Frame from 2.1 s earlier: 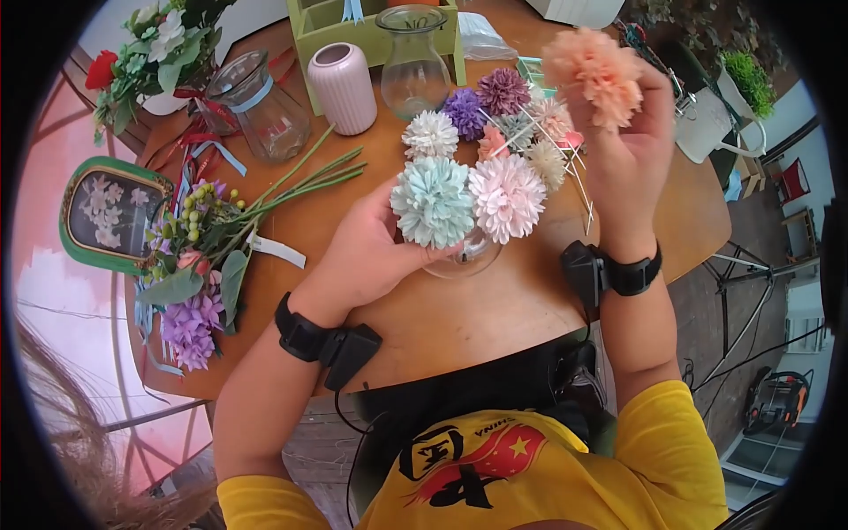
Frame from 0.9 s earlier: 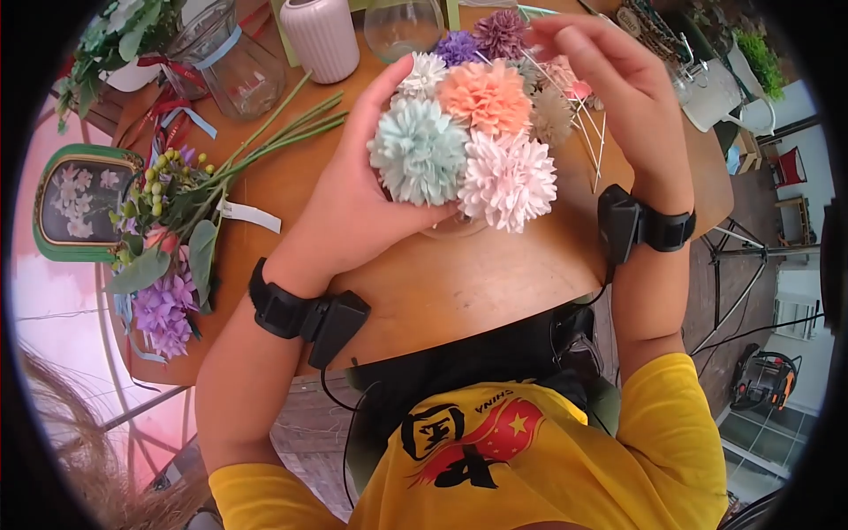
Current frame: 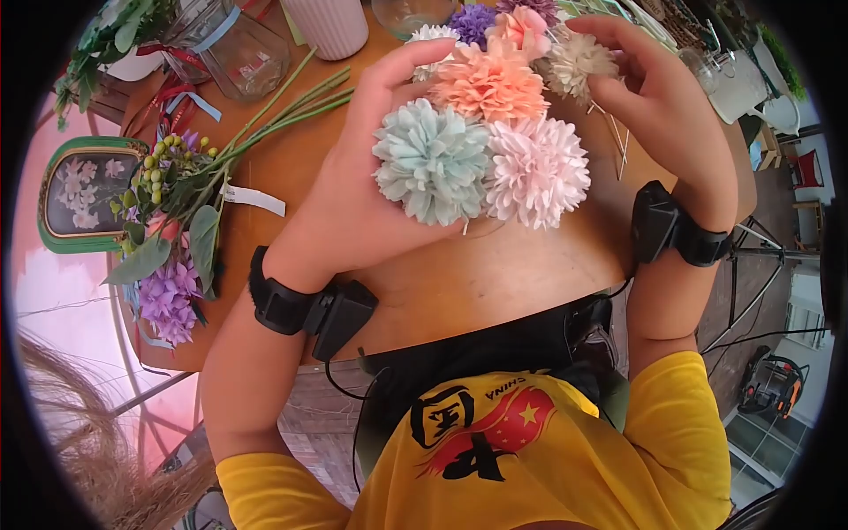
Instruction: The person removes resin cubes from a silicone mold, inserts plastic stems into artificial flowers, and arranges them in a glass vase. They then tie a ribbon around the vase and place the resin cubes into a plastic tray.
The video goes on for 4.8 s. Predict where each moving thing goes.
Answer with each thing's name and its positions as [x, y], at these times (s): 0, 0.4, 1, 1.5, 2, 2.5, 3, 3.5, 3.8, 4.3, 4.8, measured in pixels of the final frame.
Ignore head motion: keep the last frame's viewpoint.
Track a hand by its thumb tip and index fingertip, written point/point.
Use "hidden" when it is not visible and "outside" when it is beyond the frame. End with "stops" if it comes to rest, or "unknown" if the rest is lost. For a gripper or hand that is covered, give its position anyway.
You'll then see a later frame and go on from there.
orange pompom flower: [489, 85] [463, 56] [477, 68] [458, 91] [461, 83] [408, 56] hidden hidden hidden hidden hidden
cream pompom flower: [578, 61] [625, 42] [677, 87] [525, 97] [528, 111] [528, 111] [461, 56] [456, 48] stops
pale blue pompom flower: [432, 162] [415, 142] [435, 154] [455, 168] [459, 174] [451, 138] [431, 117] [430, 125] stops
pale pink pompom flower: [535, 171] [520, 131] [536, 149] [554, 194] [561, 192] [542, 106] [535, 96] stops
left hand: [475, 210]/[437, 45] [479, 188]/[417, 32] [487, 230]/[453, 99] [497, 246]/[487, 115] [491, 247]/[478, 102] [501, 200]/[412, 55] [495, 195]/[414, 36] unknown
right hand: [598, 74]/[573, 34] [638, 2]/outside [744, 58]/[700, 9] [556, 82]/[564, 3] [726, 44]/outside [517, 170]/outside [501, 130]/[499, 15] [621, 21]/outside [625, 3]/outside [605, 5]/[550, 12] [601, 18]/[556, 5]

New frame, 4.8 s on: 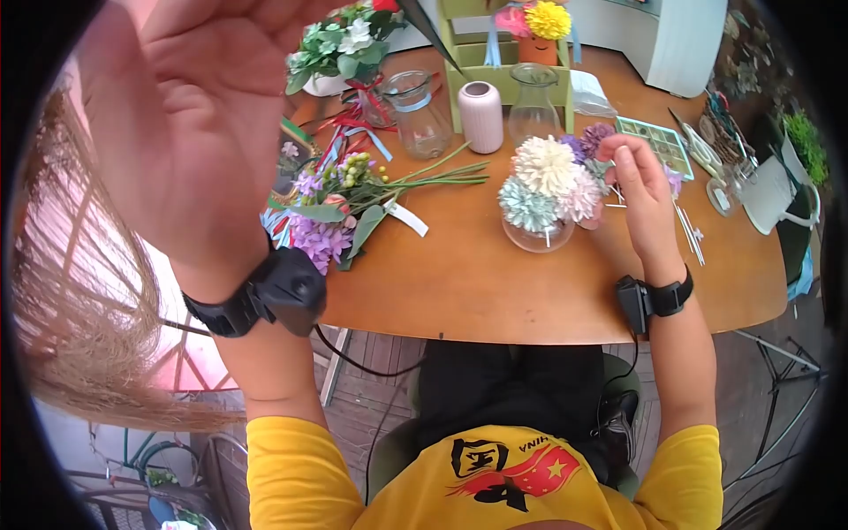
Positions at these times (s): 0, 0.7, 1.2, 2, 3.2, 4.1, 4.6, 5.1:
dark green lettered ribbon: [427, 29] [648, 125] [557, 133] [493, 215] [535, 260] [533, 264] [536, 275] [527, 280]
right hand: [619, 151]/[602, 144] [686, 143]/[619, 141] [614, 152]/[601, 146] [605, 246]/[602, 239] [562, 306]/[537, 272] [557, 306]/[537, 288] [555, 296]/[538, 287] [550, 297]/[543, 298]

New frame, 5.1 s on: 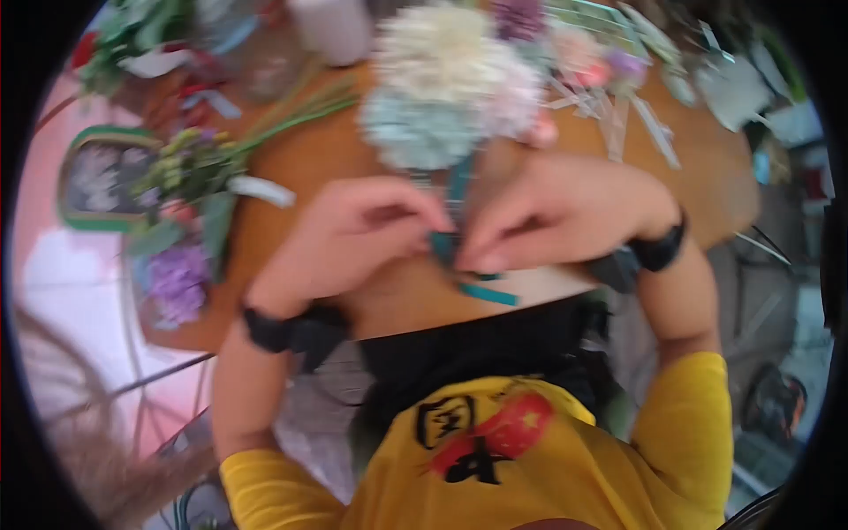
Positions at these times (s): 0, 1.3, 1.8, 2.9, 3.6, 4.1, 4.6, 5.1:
dark green lettered ribbon: [448, 245] [456, 237] [440, 221] [432, 201] [451, 199] [456, 197] [459, 182] [444, 180]
left hand: [423, 227]/[435, 230] [435, 247]/[454, 225] [432, 235]/[434, 207] [422, 218]/[422, 189] [435, 235]/[439, 193] [440, 244]/[456, 186] [439, 230]/[446, 191] [434, 215]/[445, 181]
right hand: [491, 273]/[480, 267] [494, 247]/[481, 245] [487, 236]/[475, 232] [479, 199]/[442, 172] [477, 169]/[456, 166] [485, 166]/[468, 162] [486, 151]/[471, 149] [485, 197]/[476, 179]

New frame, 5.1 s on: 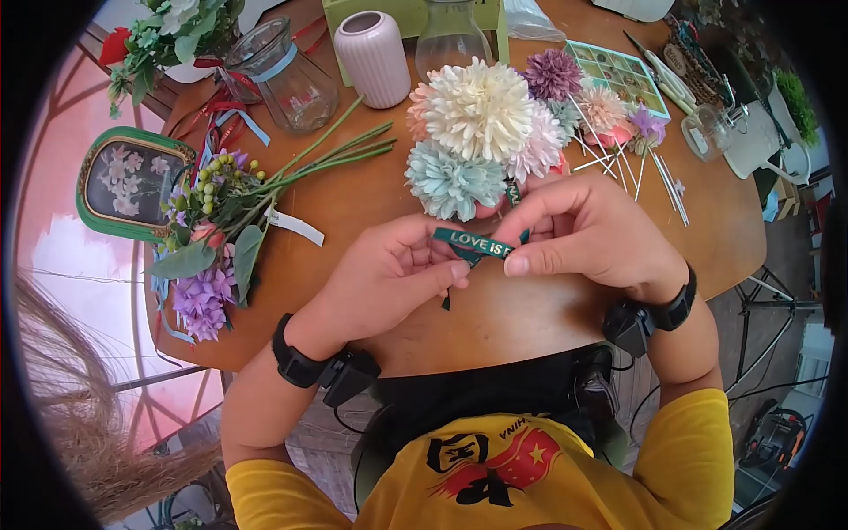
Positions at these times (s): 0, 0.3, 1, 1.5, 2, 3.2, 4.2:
dark green lettered ribbon: [473, 244] [485, 245] [526, 193] [463, 222] [443, 214] [433, 218] [463, 243]
left hand: [460, 273]/[471, 240] [446, 257]/[454, 226] [422, 233]/[440, 219] [427, 255]/[451, 210] [418, 226]/[436, 200] [412, 221]/[409, 191] [444, 270]/[450, 252]
right hand: [510, 267]/[503, 248] [545, 285]/[539, 263] [557, 185]/[551, 200] [540, 238]/[525, 192] [536, 241]/[517, 192] [563, 215]/[561, 205] [517, 259]/[527, 241]

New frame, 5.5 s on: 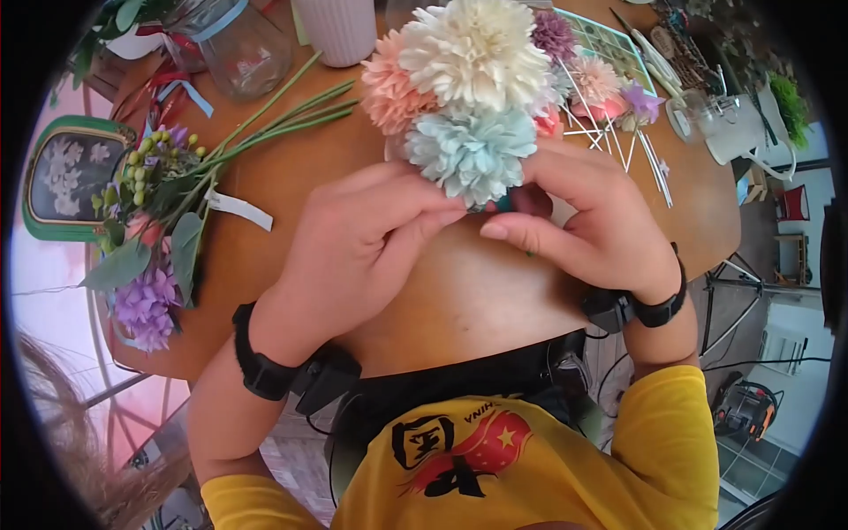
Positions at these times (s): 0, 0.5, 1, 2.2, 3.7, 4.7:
dark green lettered ribbon: [496, 204] [465, 200] [476, 220] [472, 214] [474, 194] [476, 192]
left hand: [436, 224]/[439, 214] [456, 233]/[450, 205] [455, 236]/[458, 219] [454, 227]/[439, 216] [459, 207]/[437, 193] [450, 207]/[438, 185]
right hand: [488, 236]/[499, 200] [494, 229]/[491, 212] [500, 233]/[501, 215] [500, 236]/[497, 206] [500, 200]/[495, 177] [501, 197]/[504, 169]

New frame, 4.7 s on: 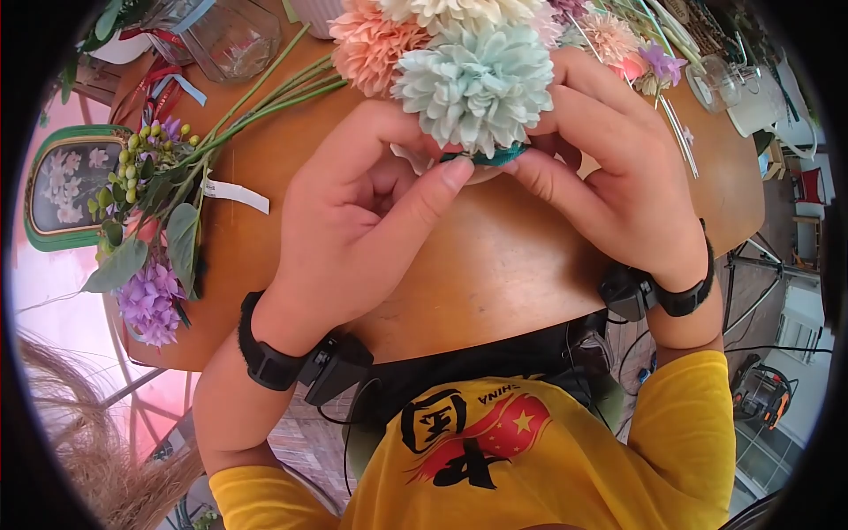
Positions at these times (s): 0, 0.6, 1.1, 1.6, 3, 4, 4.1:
dark green lettered ribbon: [485, 156] [484, 160] [486, 161] [495, 160] [491, 148] [559, 119] [560, 119]
left hand: [455, 175]/[440, 151] [446, 173]/[452, 151] [438, 183]/[451, 149] [443, 182]/[454, 162] [456, 166]/[463, 142] [404, 126]/[400, 125] [404, 126]/[400, 125]
right hand: [514, 161]/[516, 129] [515, 153]/[515, 130] [521, 146]/[515, 126] [509, 156]/[494, 137] [528, 159]/[505, 116] [535, 129]/[529, 87] [535, 127]/[534, 92]

